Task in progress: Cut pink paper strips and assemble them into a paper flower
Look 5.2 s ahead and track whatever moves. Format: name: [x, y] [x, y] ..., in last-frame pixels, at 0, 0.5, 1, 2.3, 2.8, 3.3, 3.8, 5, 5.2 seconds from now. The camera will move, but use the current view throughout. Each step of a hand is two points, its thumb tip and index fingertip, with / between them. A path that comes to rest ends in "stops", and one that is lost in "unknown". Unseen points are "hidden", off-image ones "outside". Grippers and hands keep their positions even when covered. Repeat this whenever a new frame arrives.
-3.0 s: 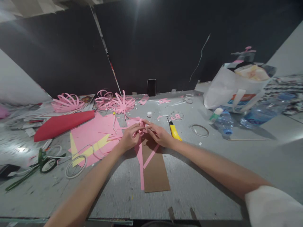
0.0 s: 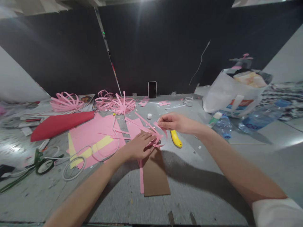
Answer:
long pink paper strip: [162, 129] [179, 124] [210, 116] [177, 173] [177, 169] [185, 173] [176, 166] [166, 183] [167, 183]
brown cardboard rectangle: [155, 166] [155, 166] [156, 162] [157, 158] [158, 156] [159, 155] [160, 159] stops
narrow pink paper sheet: [142, 173] [142, 173] [145, 170] [148, 162] [148, 162] [155, 164] hidden hidden hidden
left hand: [153, 148]/[159, 140] [153, 147]/[162, 142] [151, 141]/[156, 134] [148, 135]/[152, 133] [147, 137]/[151, 133] [146, 139]/[149, 134] [154, 145]/[156, 136] [150, 142]/[155, 136] [150, 142]/[156, 137]

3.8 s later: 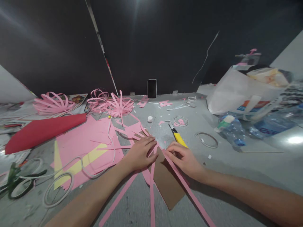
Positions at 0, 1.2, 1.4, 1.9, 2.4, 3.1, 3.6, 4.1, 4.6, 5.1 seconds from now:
long pink paper strip: [186, 185] [173, 204] [173, 203] [173, 203] [173, 201] [173, 202] [173, 201] [167, 198] [166, 200] [169, 199]
right hand: [165, 152]/[167, 158] [154, 149]/[159, 155] [157, 149]/[159, 154] [156, 149]/[159, 153] [155, 149]/[159, 153] [159, 172]/[171, 177] [163, 171]/[157, 158] [167, 180]/[156, 160] [173, 186]/[157, 171] [173, 186]/[158, 173]

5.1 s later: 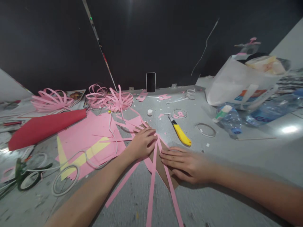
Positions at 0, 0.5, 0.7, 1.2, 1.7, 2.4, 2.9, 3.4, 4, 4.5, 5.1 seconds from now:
right hand: [174, 172]/[159, 161] [175, 169]/[161, 161] [175, 168]/[161, 161] [174, 167]/[161, 156] [171, 166]/[159, 153] [172, 164]/[159, 153] [172, 164]/[158, 153] [172, 163]/[159, 153] [172, 163]/[159, 153] [172, 161]/[161, 147] [173, 160]/[162, 150]

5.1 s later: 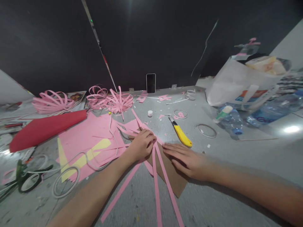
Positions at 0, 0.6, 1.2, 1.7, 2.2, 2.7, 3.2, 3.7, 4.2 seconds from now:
fan of joined pink paper strips: [152, 141] [139, 141] [142, 143] stops
long pink paper strip: [168, 183] [168, 183] [162, 187] stops
brown cardboard rectangle: [168, 166] [168, 156] [164, 159] [165, 159] [165, 156] [163, 151] stops
narrow pink paper sheet: hidden hidden [163, 136] [164, 137] [172, 138] [168, 134] stops
left hand: [153, 141]/[157, 142] [150, 139]/[151, 137] [181, 173]/[182, 154] [179, 172]/[181, 152] [175, 167]/[176, 147] [173, 160]/[169, 144] [171, 159]/[169, 143] [171, 159]/[173, 145] [172, 159]/[173, 145]
right hand: [174, 161]/[162, 151] [177, 153]/[169, 148] [178, 155]/[167, 147] [178, 154]/[168, 143] [178, 151]/[171, 145] [177, 150]/[168, 139] [178, 153]/[169, 143] stops

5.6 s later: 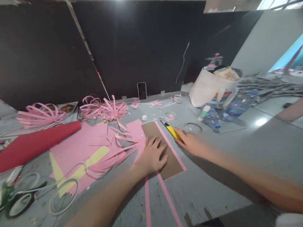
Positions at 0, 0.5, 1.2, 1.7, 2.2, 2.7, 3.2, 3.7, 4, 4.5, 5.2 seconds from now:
yellow utility knife: [172, 131] [175, 133] [174, 135] [176, 138] [177, 139] [178, 136] [180, 135] [166, 132] [165, 132] [165, 133] [167, 135]
left hand: [168, 155]/[168, 146] [166, 155]/[170, 147] [167, 156]/[167, 145] [167, 156]/[168, 145] [167, 156]/[168, 145] [167, 155]/[168, 146] [166, 155]/[168, 145] [166, 155]/[167, 145] [167, 155]/[167, 146] [165, 152]/[163, 142] [165, 151]/[163, 143]
right hand: [177, 138]/[174, 128] [180, 146]/[173, 140] [176, 150]/[169, 149] [182, 147]/[182, 149] [193, 135]/[190, 135] [184, 143]/[176, 134] [182, 140]/[176, 132] [172, 136]/[165, 128] [169, 136]/[163, 128] [166, 137]/[162, 128] [170, 140]/[163, 130]

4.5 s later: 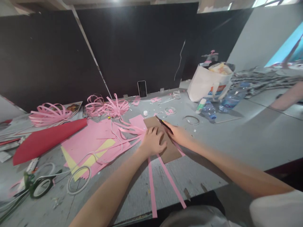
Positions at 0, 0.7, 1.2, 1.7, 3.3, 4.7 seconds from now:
yellow utility knife: [166, 125] [167, 127] [168, 129] [172, 135] hidden [201, 152]
right hand: [166, 129]/[162, 121] [170, 131]/[163, 123] [170, 133]/[165, 125] [175, 139]/[169, 130] unknown

